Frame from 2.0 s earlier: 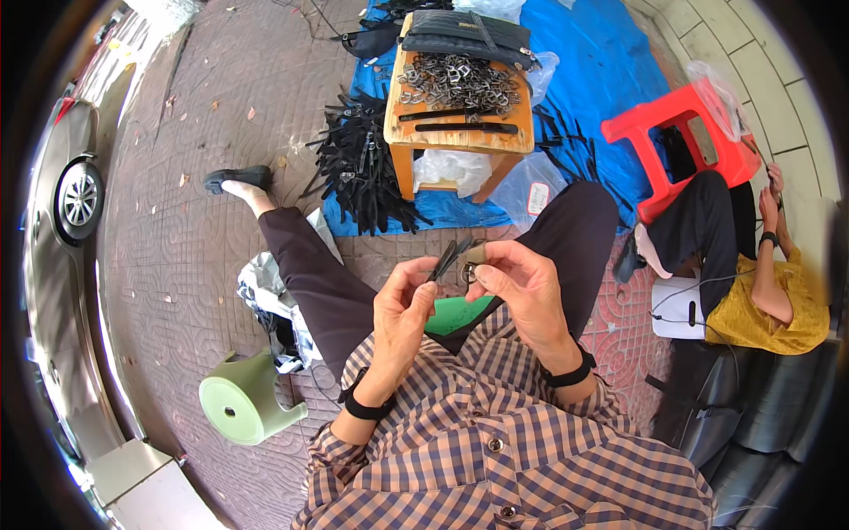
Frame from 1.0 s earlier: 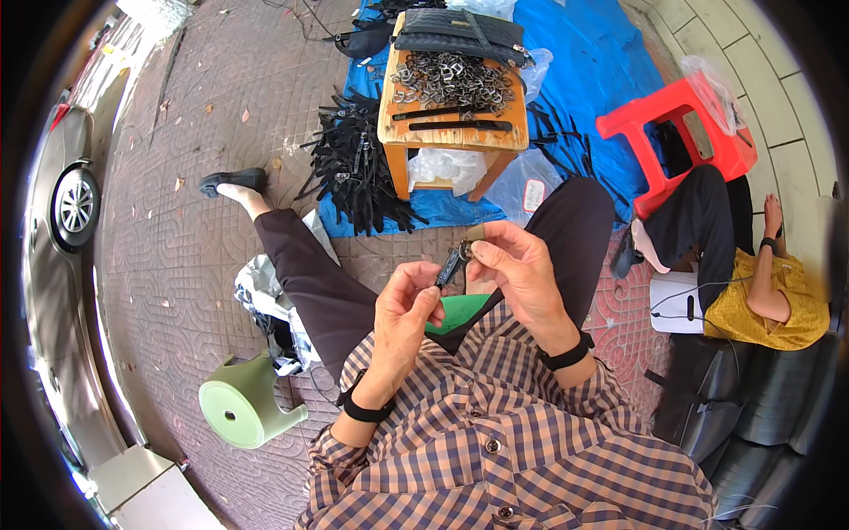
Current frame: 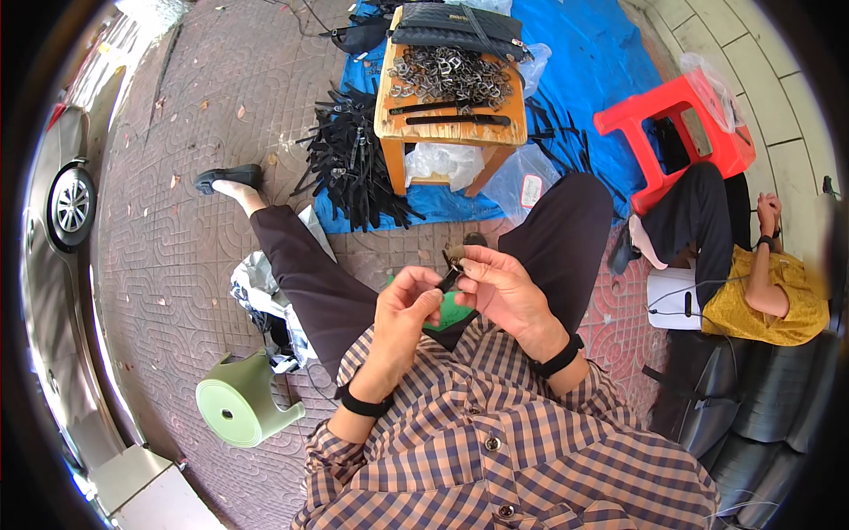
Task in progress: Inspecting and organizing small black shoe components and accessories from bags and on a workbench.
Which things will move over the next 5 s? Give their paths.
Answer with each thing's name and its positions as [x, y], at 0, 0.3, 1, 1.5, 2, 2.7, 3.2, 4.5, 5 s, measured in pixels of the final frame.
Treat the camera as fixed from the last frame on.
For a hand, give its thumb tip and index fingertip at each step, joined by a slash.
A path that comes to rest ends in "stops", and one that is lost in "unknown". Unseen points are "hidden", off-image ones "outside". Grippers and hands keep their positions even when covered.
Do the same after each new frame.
black strap: [450, 280] [446, 284] [446, 282] [445, 291] [440, 307] [434, 303] [441, 304] [450, 291] [456, 301]
small metal buckle: [452, 264] [452, 272] [456, 273] hidden hidden [453, 294] [457, 293] [456, 286] hidden
left hand: [442, 292]/[441, 282] [445, 292]/[451, 288] [443, 294]/[447, 268] [447, 299]/[443, 286] [467, 303]/[448, 294] [455, 301]/[444, 291] [453, 306]/[442, 299] [443, 298]/[443, 297] [446, 296]/[455, 293]
right hand: [470, 261]/[456, 251] [463, 268]/[457, 258] [465, 266]/[453, 262] [459, 274]/[463, 286] [459, 280]/[467, 310] [465, 278]/[465, 308] [472, 271]/[470, 305] [469, 268]/[465, 295] [452, 281]/[452, 281]

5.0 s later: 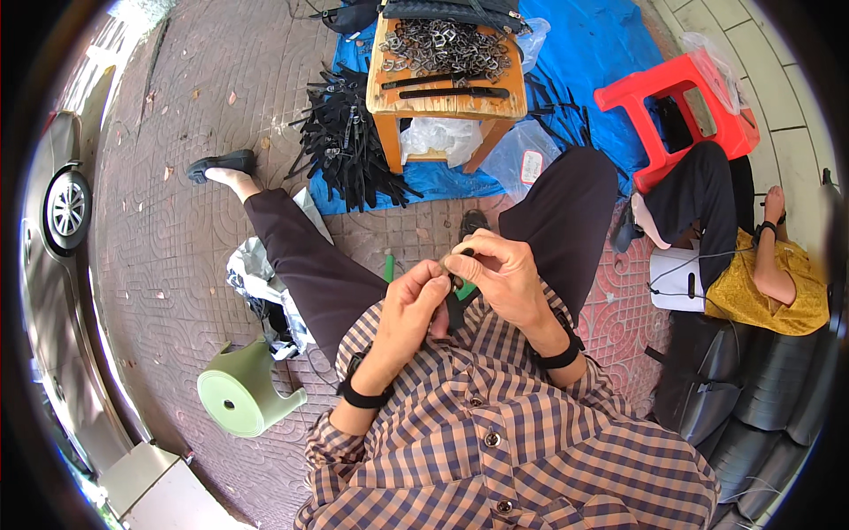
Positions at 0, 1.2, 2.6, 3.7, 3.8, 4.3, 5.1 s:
black strap: [455, 282] [446, 269] [442, 253] [443, 257] [437, 251] stops
left hand: [445, 277]/[454, 274] [434, 276]/[437, 271] [434, 279]/[430, 277] [431, 279]/[450, 281] [425, 277]/[444, 276] [428, 279]/[433, 270] [423, 277]/[429, 266]
right hand: [451, 261]/[450, 261] [453, 257]/[448, 249] [467, 240]/[444, 239] [459, 224]/[455, 209] [462, 231]/[455, 219] [456, 255]/[453, 254] [454, 264]/[446, 259]

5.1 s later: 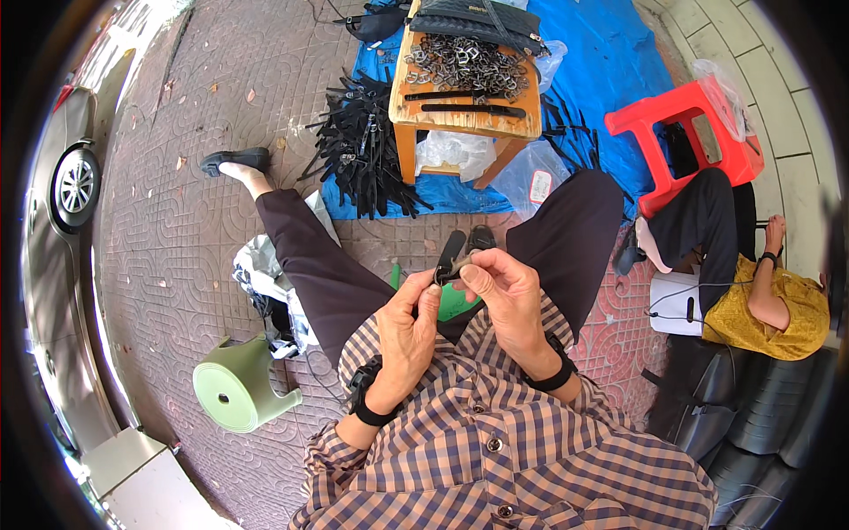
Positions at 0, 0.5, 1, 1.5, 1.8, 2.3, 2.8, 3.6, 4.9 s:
black strap: [448, 258] [456, 262] [449, 270] [444, 276] [439, 291] [448, 267] [455, 288] [436, 272] hidden
left hand: [434, 284]/[440, 274] [445, 290]/[442, 271] [451, 296]/[439, 290] [452, 293]/[446, 300] [454, 295]/[444, 301] [435, 285]/[441, 294] [445, 294]/[452, 300] [417, 289]/[423, 289] [460, 121]/[458, 111]
right hand: [465, 273]/[457, 267] [463, 275]/[455, 280] [461, 276]/[454, 284] [456, 275]/[455, 278] [456, 273]/[453, 275] [446, 290]/[453, 292] [456, 265]/[473, 278] [450, 251]/[448, 262] [517, 103]/[525, 97]

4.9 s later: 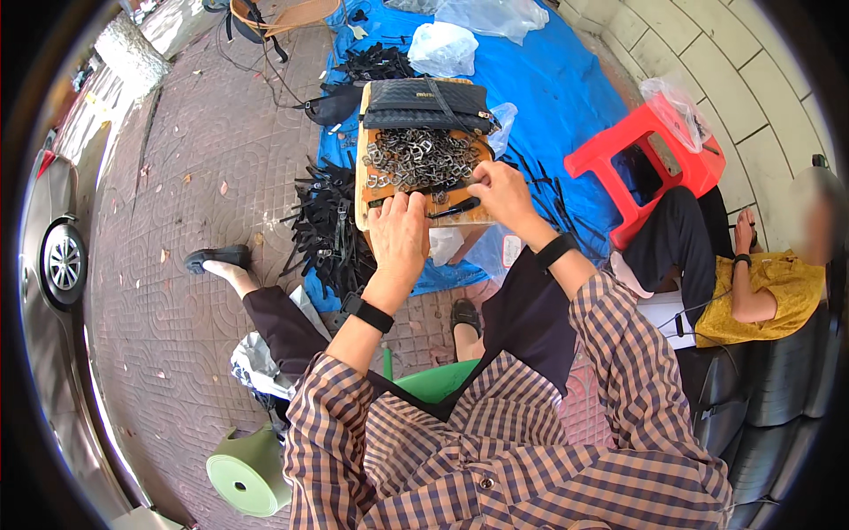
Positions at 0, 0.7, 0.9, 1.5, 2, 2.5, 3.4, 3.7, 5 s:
black strap: [446, 211] [422, 359] [423, 362] [428, 353] [436, 363] [437, 368] [428, 396] [429, 397] [433, 403]
small metal buckle: [468, 182] [446, 333] [438, 379] [453, 348] [450, 347] [446, 351] [436, 388] [440, 386] hidden
left hand: [423, 219]/[418, 210] [435, 384]/[432, 383] [433, 384]/[429, 384] [418, 379]/[427, 372] [425, 380]/[434, 371] [424, 381]/[431, 366] [446, 391]/[431, 387] [442, 390]/[432, 388] [428, 387]/[442, 391]
right hand: [474, 186]/[480, 177] [446, 388]/[442, 378] [444, 384]/[440, 377] [461, 352]/[460, 339] [459, 344]/[454, 335] [455, 347]/[450, 338] [440, 378]/[435, 357] [445, 367]/[445, 344] [434, 368]/[429, 361]

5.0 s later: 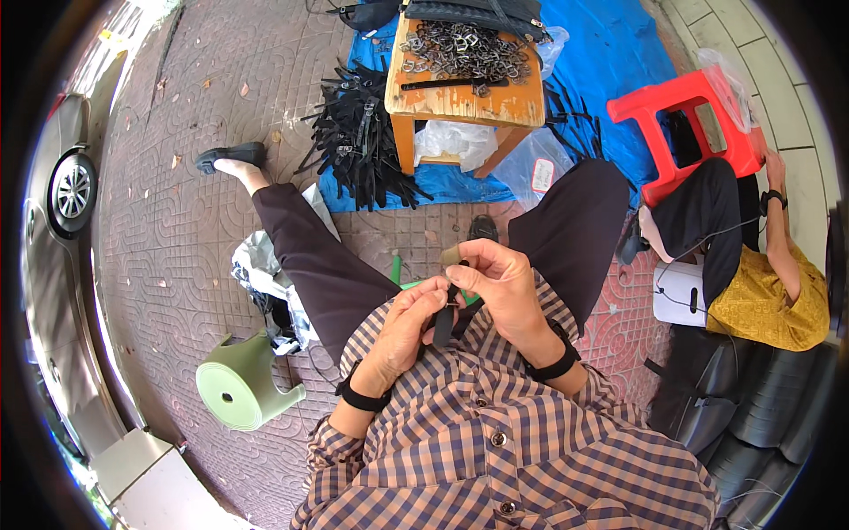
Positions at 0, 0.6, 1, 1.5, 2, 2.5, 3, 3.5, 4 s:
black strap: [447, 307] [450, 282] [453, 281] [451, 289] [445, 292] [437, 292] [453, 293] [453, 272] [453, 276]
left hand: [442, 291]/[457, 299] [442, 293]/[439, 287] [439, 297]/[440, 293] [440, 303]/[442, 299] [437, 298]/[438, 292] [435, 296]/[427, 284] [441, 295]/[444, 294] [442, 295]/[444, 291] [441, 293]/[458, 294]
right hand: [454, 268]/[449, 260] [451, 268]/[449, 258] [455, 274]/[446, 257] [454, 277]/[449, 267] [453, 278]/[454, 269] [450, 283]/[453, 268] [472, 262]/[474, 244] [462, 264]/[443, 255] [460, 244]/[453, 234]

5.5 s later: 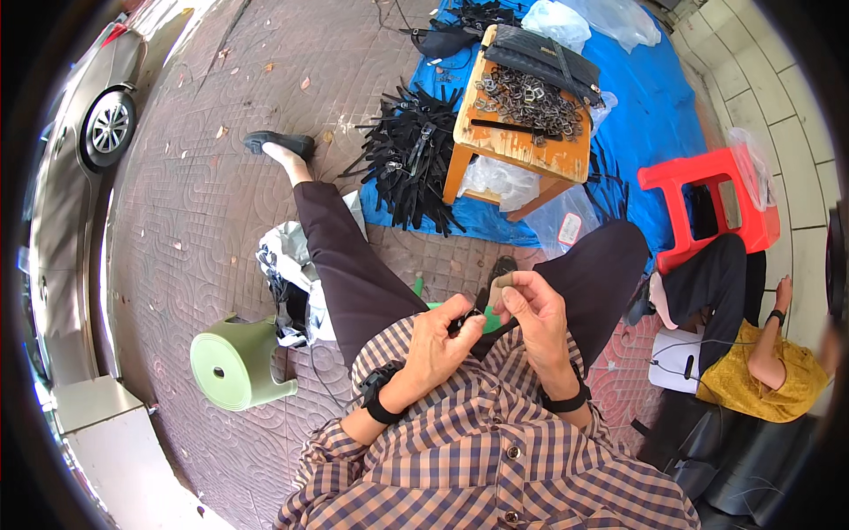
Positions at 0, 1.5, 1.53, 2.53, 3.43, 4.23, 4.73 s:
black strap: [515, 129] [520, 129] [523, 129] [521, 132] [535, 124] [487, 305] [469, 274]
small metal buckle: hidden hidden hidden hidden [567, 145] [514, 287] [498, 303]
left hand: [477, 319]/[469, 322] [474, 125]/[475, 117] [485, 131]/[485, 121] [495, 131]/[498, 120] [505, 128]/[514, 118] [479, 331]/[491, 322] [482, 296]/[481, 293]
right hand: [504, 292]/[498, 284] [461, 311]/[460, 299] [460, 311]/[459, 299] [534, 152]/[553, 142] [575, 144]/[569, 149] [524, 281]/[512, 285] [507, 295]/[500, 304]

